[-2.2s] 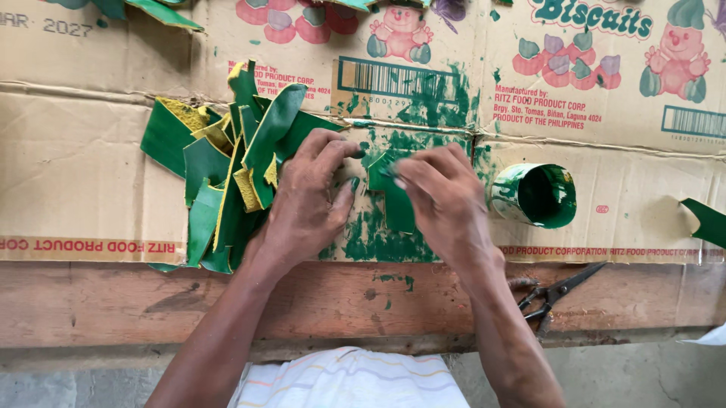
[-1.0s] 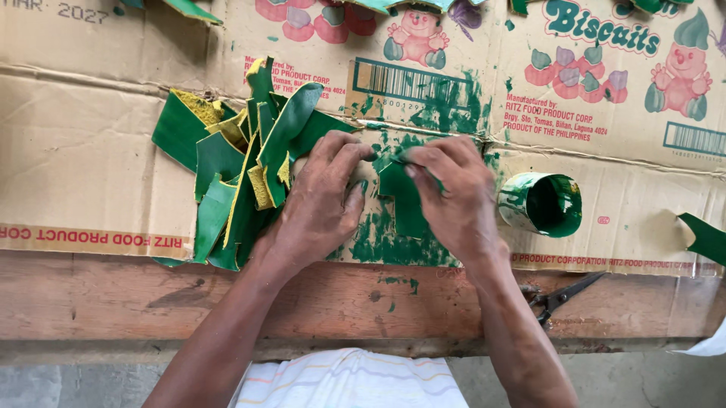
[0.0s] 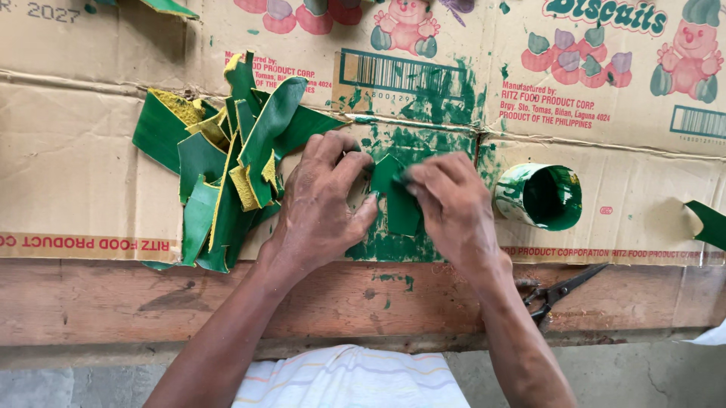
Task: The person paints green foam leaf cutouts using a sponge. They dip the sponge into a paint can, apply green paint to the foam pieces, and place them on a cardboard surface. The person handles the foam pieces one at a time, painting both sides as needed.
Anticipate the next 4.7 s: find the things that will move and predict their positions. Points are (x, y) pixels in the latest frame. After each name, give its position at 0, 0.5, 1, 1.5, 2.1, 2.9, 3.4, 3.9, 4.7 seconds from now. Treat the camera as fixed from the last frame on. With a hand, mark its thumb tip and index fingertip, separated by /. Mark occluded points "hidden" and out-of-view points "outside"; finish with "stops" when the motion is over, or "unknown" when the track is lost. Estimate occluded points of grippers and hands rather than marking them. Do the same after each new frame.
small paint-soaked green sponge: (402, 178) (402, 162) (436, 252) (385, 170) (411, 219) (480, 278) (630, 282) (642, 251) (632, 267)
short notched green foam cutout: (397, 194) (397, 194) (397, 194) (397, 194) (397, 194) (422, 191) (610, 74) (631, 50) outside
left hand: (373, 203)/(366, 166) (373, 202)/(367, 167) (373, 201)/(366, 162) (356, 192)/(360, 159) (375, 202)/(387, 135) (384, 181)/(421, 135) (594, 47)/(656, 6) (589, 77)/outside outside
right hand: (412, 183)/(409, 175) (413, 171)/(411, 156) (431, 257)/(430, 250) (399, 174)/(390, 168) (421, 230)/(414, 221) (487, 296)/(498, 281) (619, 306)/(667, 288) (629, 277)/(680, 250) (631, 299)/(673, 275)

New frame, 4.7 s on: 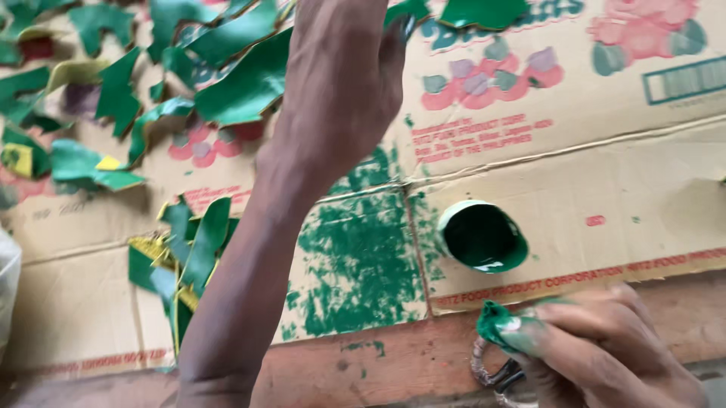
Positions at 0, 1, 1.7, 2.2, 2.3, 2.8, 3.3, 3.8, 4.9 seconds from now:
small paint-soaked green sponge: (495, 323) (340, 242) (342, 278) (349, 295) (355, 308) (366, 292) (360, 268) (324, 238) (355, 316)
long narrow green foam cutout: (208, 244) hidden (183, 256) (194, 253) (194, 246) (323, 294) (332, 278) (325, 275) (332, 293)
bunch of green and yellow foam cutouts: (176, 266) (169, 284) (197, 284) (183, 301) stops
left hand: (388, 45)/outside (221, 265)/(212, 247) (193, 277)/(169, 265) (196, 295)/(172, 288) (204, 306)/(183, 299) (286, 314)/(277, 269) (338, 342)/(338, 299) (342, 348)/(329, 297) (309, 331)/(305, 321)
right hand: (516, 357)/(524, 328) (347, 245)/(343, 235) (346, 283)/(341, 272) (355, 307)/(351, 290) (361, 312)/(359, 303) (369, 302)/(366, 288) (364, 276)/(360, 260) (330, 247)/(323, 234) (363, 324)/(350, 321)

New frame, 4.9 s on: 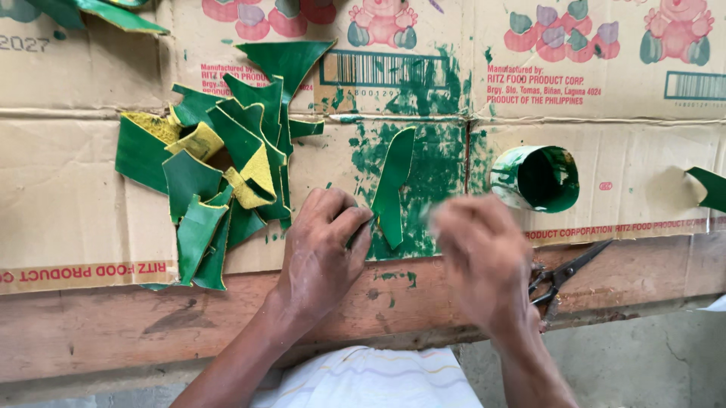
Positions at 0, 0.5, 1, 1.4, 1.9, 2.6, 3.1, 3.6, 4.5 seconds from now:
small paint-soaked green sponge: (431, 215) (398, 141) (363, 304) (430, 170) (386, 184) (427, 296) (470, 282) (512, 281) outside
long narrow green foam cutout: (392, 187) (392, 187) (392, 187) (392, 187) (392, 187) (415, 150) (450, 158) (557, 61) outside
left hand: (367, 226)/(368, 214) (367, 232)/(366, 218) (353, 215)/(357, 195) (357, 220)/(353, 188) (361, 235)/(358, 195) (423, 197)/(401, 116) (437, 189)/(460, 101) (533, 71)/(612, 2) outside
right hand: (436, 224)/(429, 219) (405, 151)/(400, 139) (385, 306)/(370, 297) (436, 179)/(432, 170) (397, 191)/(388, 186) (441, 311)/(441, 300) (476, 295)/(484, 281) (513, 294)/(537, 277) outside

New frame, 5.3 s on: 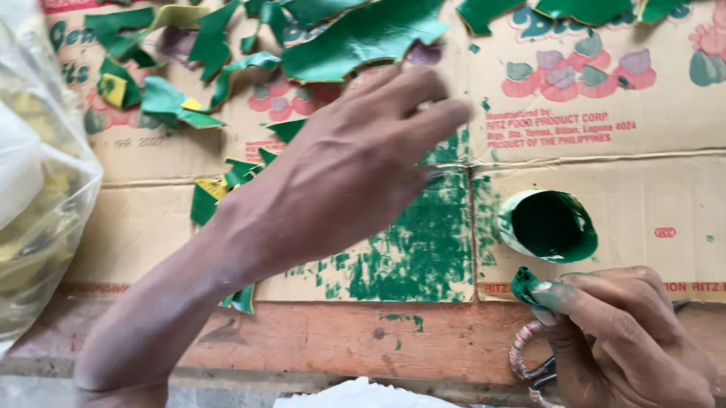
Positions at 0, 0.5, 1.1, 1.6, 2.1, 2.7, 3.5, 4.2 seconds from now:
small paint-soaked green sponge: (528, 287) (417, 312) (426, 305) (410, 280) (415, 278) (423, 282) (431, 290) (422, 293)
pointed green foam cutout with curled yellow tip: hidden (283, 211) (410, 256) (394, 259) (401, 255) (401, 259) (380, 256) (399, 254)
left hand: (436, 167)/(469, 117) (281, 238)/(252, 215) (368, 288)/(370, 279) (363, 272)/(378, 242) (366, 272)/(379, 224) (387, 248)/(376, 197) (352, 307)/(371, 279) (371, 284)/(378, 236)
right hand: (537, 304)/(552, 284) (426, 314)/(428, 303) (434, 313)/(443, 302) (417, 284)/(415, 269) (423, 285)/(422, 268) (432, 292)/(429, 274) (438, 296)/(435, 284) (430, 305)/(429, 289)

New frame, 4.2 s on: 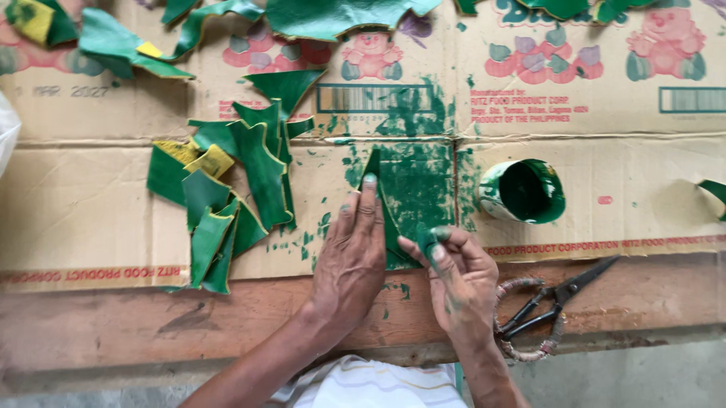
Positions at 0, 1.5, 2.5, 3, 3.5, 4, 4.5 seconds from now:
small paint-soaked green sponge: (428, 239) (400, 167) (364, 175) (368, 183) (371, 199) (393, 239) (425, 236)
left hand: (365, 244)/(372, 193) (367, 239)/(375, 191) (342, 211)/(348, 168) (335, 207)/(367, 140) (337, 211)/(373, 132) (337, 199)/(375, 134) (339, 207)/(368, 127)
right hand: (437, 249)/(435, 234) (410, 177)/(406, 162) (386, 183)/(363, 171) (385, 191)/(359, 178) (394, 206)/(372, 194) (419, 252)/(393, 237) (428, 243)/(422, 237)

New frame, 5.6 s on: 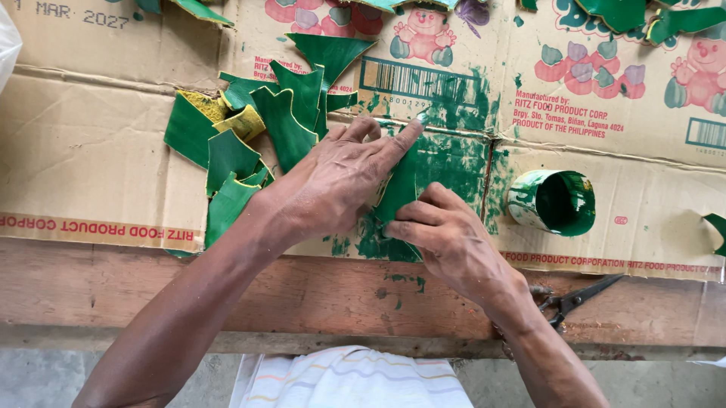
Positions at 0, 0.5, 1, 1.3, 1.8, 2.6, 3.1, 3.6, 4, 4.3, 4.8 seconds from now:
small paint-soaked green sponge: (383, 230) (410, 260) (446, 312) (457, 316) (452, 300) (626, 298) outside outside outside (690, 285) (462, 213)
pointed green foam cutout with curled yellow tip: (398, 193) (400, 203) (421, 210) (421, 210) (425, 209) (637, 106) (725, 65) (708, 56) outside stops
left hand: (354, 211)/(412, 119) (356, 193)/(419, 115) (350, 202)/(430, 133) (383, 219)/(390, 149) (403, 209)/(417, 162) (639, 87)/(660, 67) outside outside outside outside (324, 134)/(350, 100)
right hand: (409, 244)/(388, 230) (439, 277)/(417, 260) (466, 326)/(460, 309) (475, 332)/(472, 314) (465, 315)/(468, 302) (623, 314)/(666, 302) outside outside outside (676, 300)/outside (462, 228)/(467, 208)

